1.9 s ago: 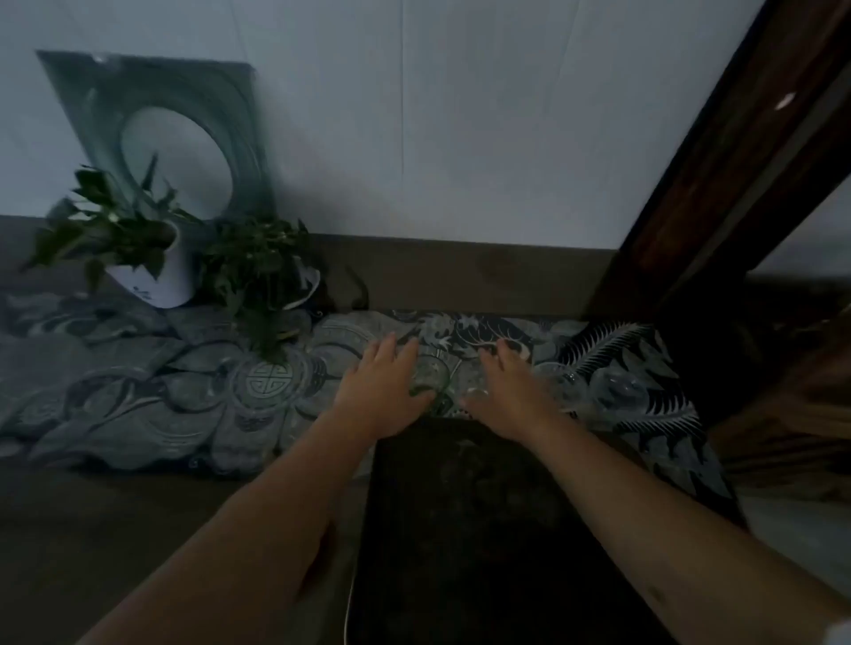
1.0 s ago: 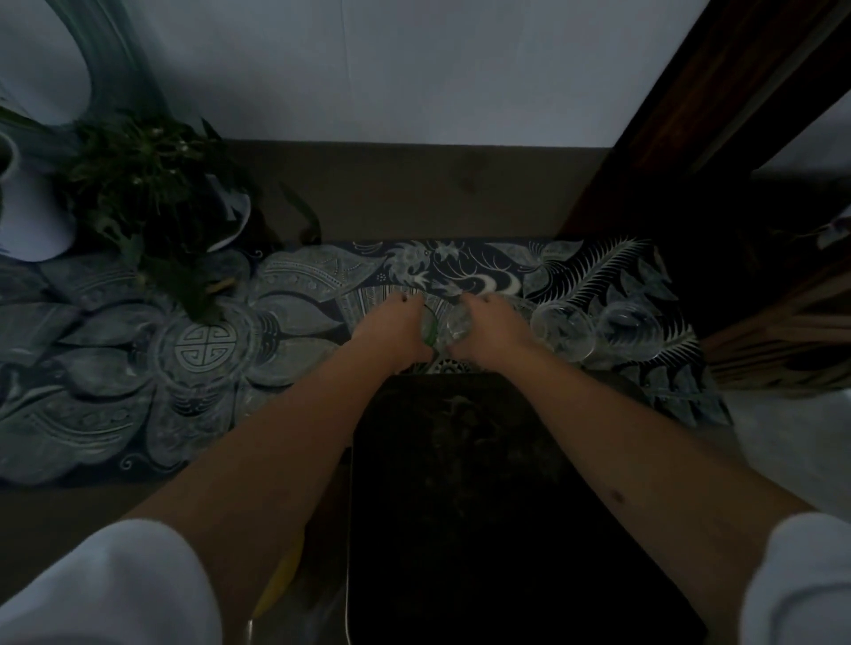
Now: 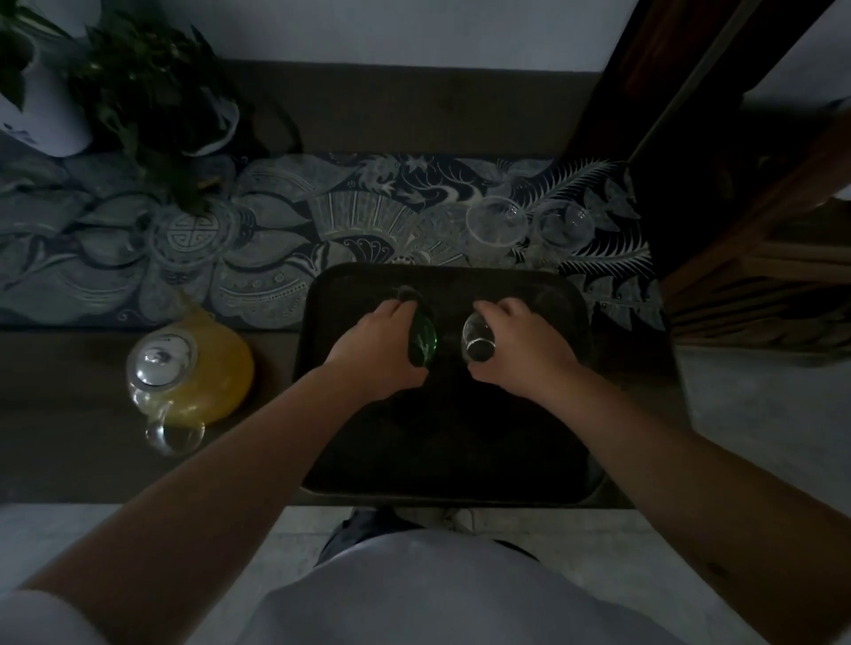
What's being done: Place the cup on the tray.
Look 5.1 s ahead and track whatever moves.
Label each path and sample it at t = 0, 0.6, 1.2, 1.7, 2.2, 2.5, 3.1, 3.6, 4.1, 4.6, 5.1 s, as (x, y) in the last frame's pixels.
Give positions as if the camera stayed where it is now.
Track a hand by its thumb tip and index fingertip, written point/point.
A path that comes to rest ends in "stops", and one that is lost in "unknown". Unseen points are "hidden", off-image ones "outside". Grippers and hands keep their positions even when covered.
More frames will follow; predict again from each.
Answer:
green glass cup: (416, 338) (423, 389) (422, 395) (410, 397) stops
clear swirled glass cup: (484, 338) (476, 391) (479, 398) (491, 404) stops
clear plastic cup: (495, 227) (495, 227) (495, 227) (495, 227) (495, 227) (495, 227) (476, 210) (424, 292) (422, 308) (420, 307) (408, 312)
clear plastic cup: (560, 230) (560, 230) (560, 230) (560, 230) (560, 230) (560, 230) (538, 210) (497, 290) (495, 309) (495, 309) (501, 313)
left hand: (427, 373)/(411, 297) (430, 424)/(418, 346) (432, 432)/(419, 348) (460, 390)/(424, 297) (514, 252)/(498, 177) (508, 253)/(496, 190) (482, 235)/(467, 171) (432, 326)/(413, 254) (431, 347)/(399, 266) (439, 349)/(394, 262) (323, 368)/(254, 302)
right hand: (469, 370)/(476, 303) (461, 423)/(468, 359) (459, 428)/(474, 357) (477, 368)/(510, 311) (532, 235)/(573, 186) (526, 246)/(561, 193) (514, 237)/(556, 168) (475, 325)/(507, 247) (472, 341)/(508, 268) (469, 349)/(504, 270) (364, 343)/(388, 269)

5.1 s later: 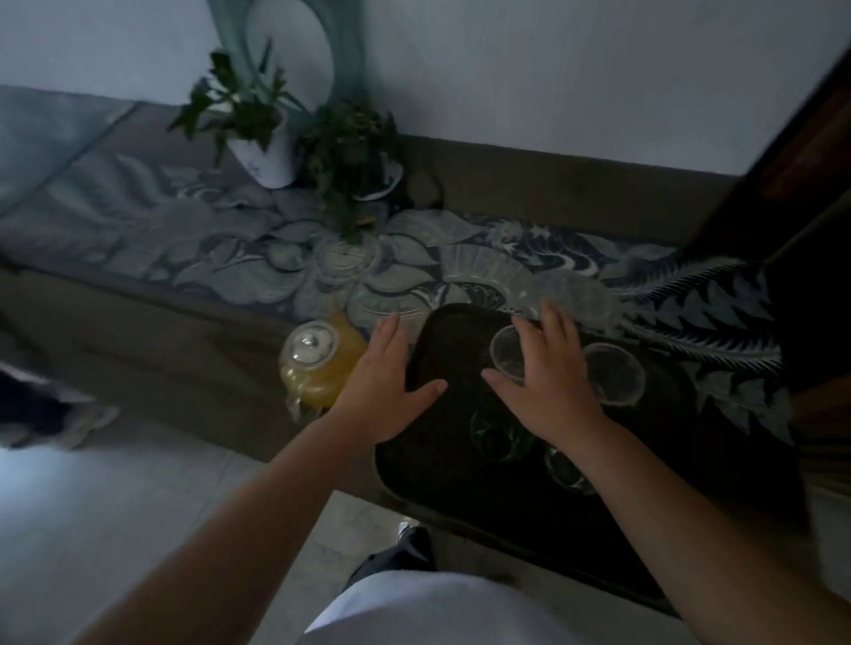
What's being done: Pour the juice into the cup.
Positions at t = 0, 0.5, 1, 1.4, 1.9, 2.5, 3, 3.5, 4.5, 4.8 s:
glass teapot with metal lid: (323, 364) (323, 364) (332, 363) (336, 370) (339, 374) (361, 395) (421, 457) (518, 479) (588, 434) (593, 433)
left hand: (443, 379)/(402, 313) (304, 365)/(293, 323) (315, 358)/(324, 323) (320, 366)/(325, 335) (322, 372)/(328, 338) (328, 410)/(357, 350) (389, 470)/(425, 404) (508, 493)/(525, 404) (583, 415)/(583, 351) (593, 411)/(585, 350)
right hand: (483, 367)/(515, 311) (303, 419)/(322, 401) (293, 390)/(281, 399) (325, 384)/(311, 406) (342, 387)/(332, 406) (362, 417)/(349, 443) (432, 486)/(417, 531) (551, 515)/(545, 568) (623, 437)/(636, 467) (629, 423)/(639, 453)

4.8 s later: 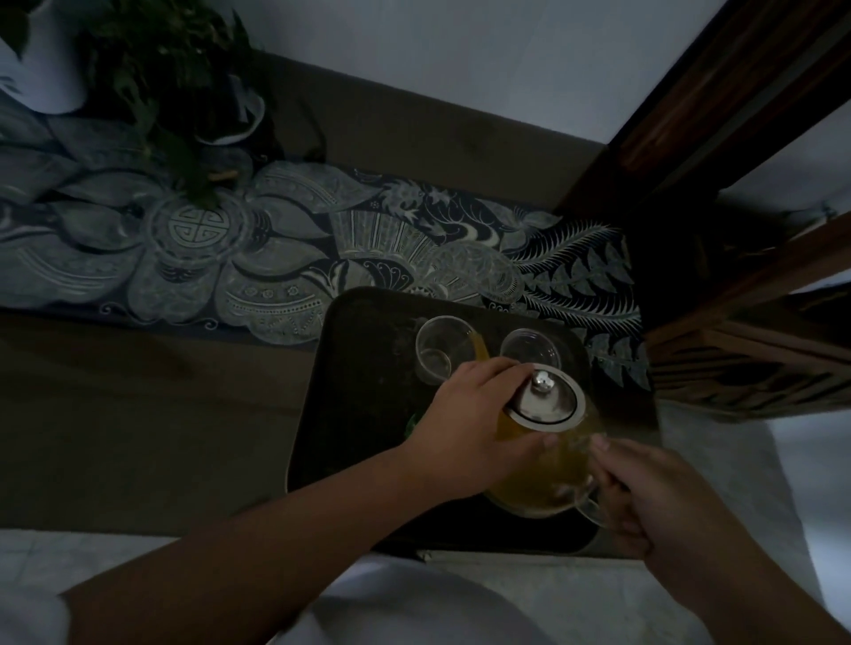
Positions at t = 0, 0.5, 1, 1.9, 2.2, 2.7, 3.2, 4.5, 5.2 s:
glass teapot with metal lid: (540, 443) (549, 448) (562, 455) (570, 475) stops
left hand: (553, 435)/(532, 361) (557, 436)/(534, 364) (568, 442)/(546, 370) (570, 451)/(561, 394) (568, 447)/(558, 396) (569, 437)/(560, 393) (570, 434)/(565, 396) (562, 429)/(559, 401) (560, 427)/(558, 398)
right hand: (586, 441)/(610, 483) (592, 438)/(612, 481) (605, 442)/(631, 487) (617, 456)/(623, 495) (617, 453)/(620, 492) (622, 447)/(616, 480) (620, 443)/(615, 472) (612, 434)/(601, 464) (610, 432)/(598, 461)

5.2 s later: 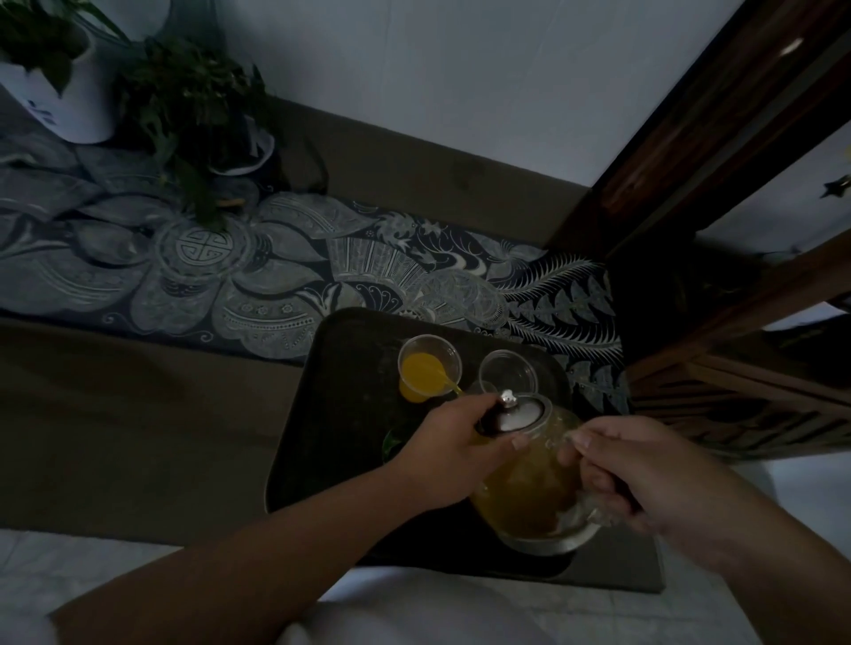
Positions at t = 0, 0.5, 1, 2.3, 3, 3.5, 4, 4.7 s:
glass teapot with metal lid: (532, 476) (530, 469) (522, 465) (575, 465) (650, 450) (634, 437) (640, 440) (649, 448)
left hand: (523, 433)/(524, 407) (522, 429)/(524, 401) (521, 435)/(518, 410) (587, 453)/(568, 387) (640, 431)/(620, 399) (623, 416)/(601, 387) (626, 418)/(611, 393) (635, 423)/(618, 399)
right hand: (567, 437)/(555, 465) (565, 434)/(554, 462) (563, 441)/(554, 472) (636, 470)/(630, 498) (684, 429)/(697, 459) (662, 412)/(675, 439) (668, 414)/(675, 440) (676, 418)/(682, 445)

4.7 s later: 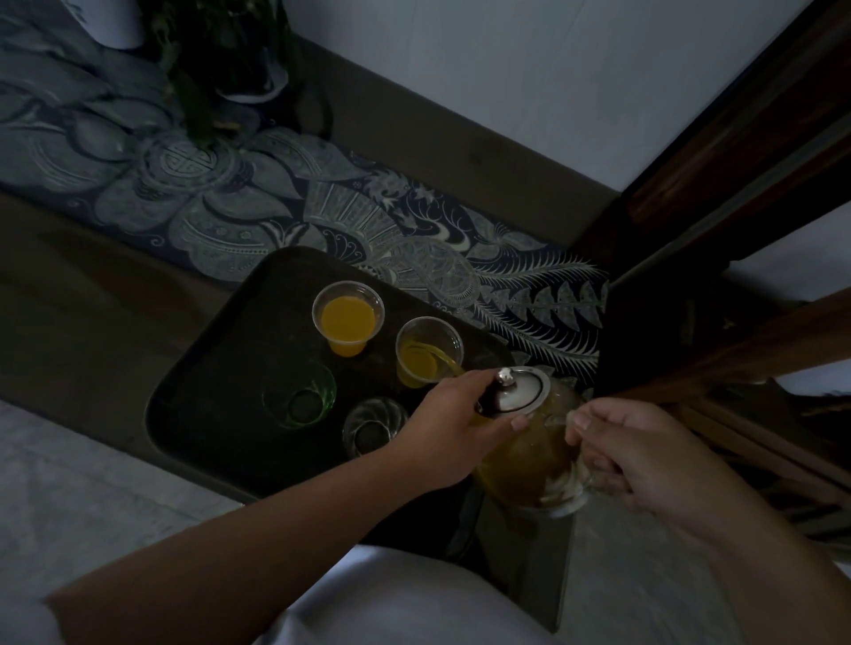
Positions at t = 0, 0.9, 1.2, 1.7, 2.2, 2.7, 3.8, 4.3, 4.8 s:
right hand: (569, 417)/(564, 448) (573, 421)/(570, 454) (568, 428)/(573, 461) (567, 427)/(577, 460) (560, 428)/(573, 459) (561, 427)/(569, 454) (562, 425)/(570, 448) (557, 425)/(575, 449) (555, 439)/(570, 468)

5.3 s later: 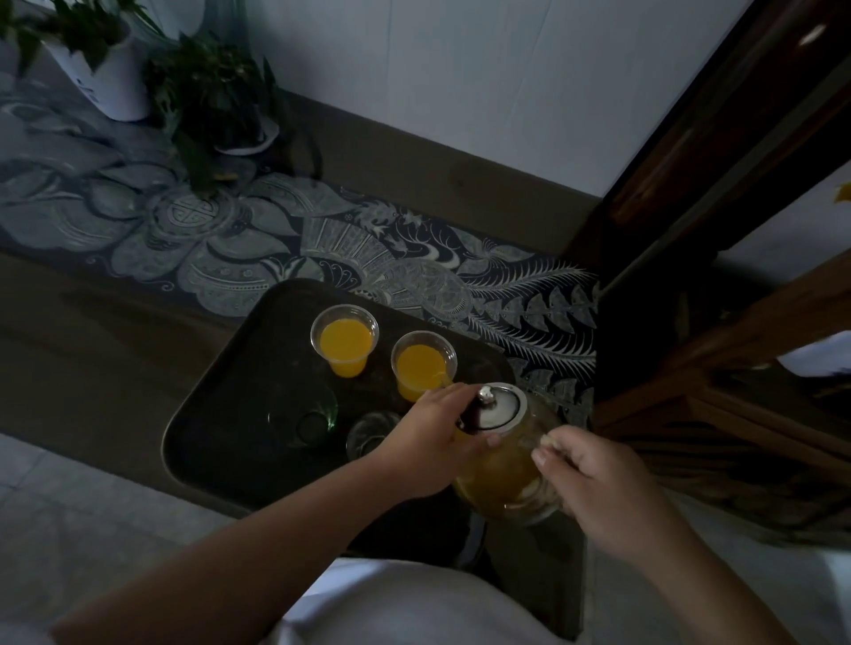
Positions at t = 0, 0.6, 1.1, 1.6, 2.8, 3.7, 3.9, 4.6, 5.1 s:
glass teapot with metal lid: (508, 455) (498, 453) (486, 469) (436, 524) (426, 569) (431, 575) (433, 572) (435, 576) (442, 585)
left hand: (500, 433)/(496, 393) (495, 453)/(486, 387) (483, 476)/(475, 394) (444, 530)/(440, 443) (428, 543)/(433, 497) (426, 533)/(437, 499) (426, 530)/(438, 494) (425, 528)/(439, 490) (432, 533)/(445, 495)
right hand: (533, 452)/(558, 483) (529, 479)/(529, 503) (530, 510)/(526, 524) (481, 562)/(487, 584) (457, 567)/(464, 603) (456, 562)/(457, 586) (456, 556)/(455, 575) (456, 553)/(462, 571) (461, 553)/(471, 584)

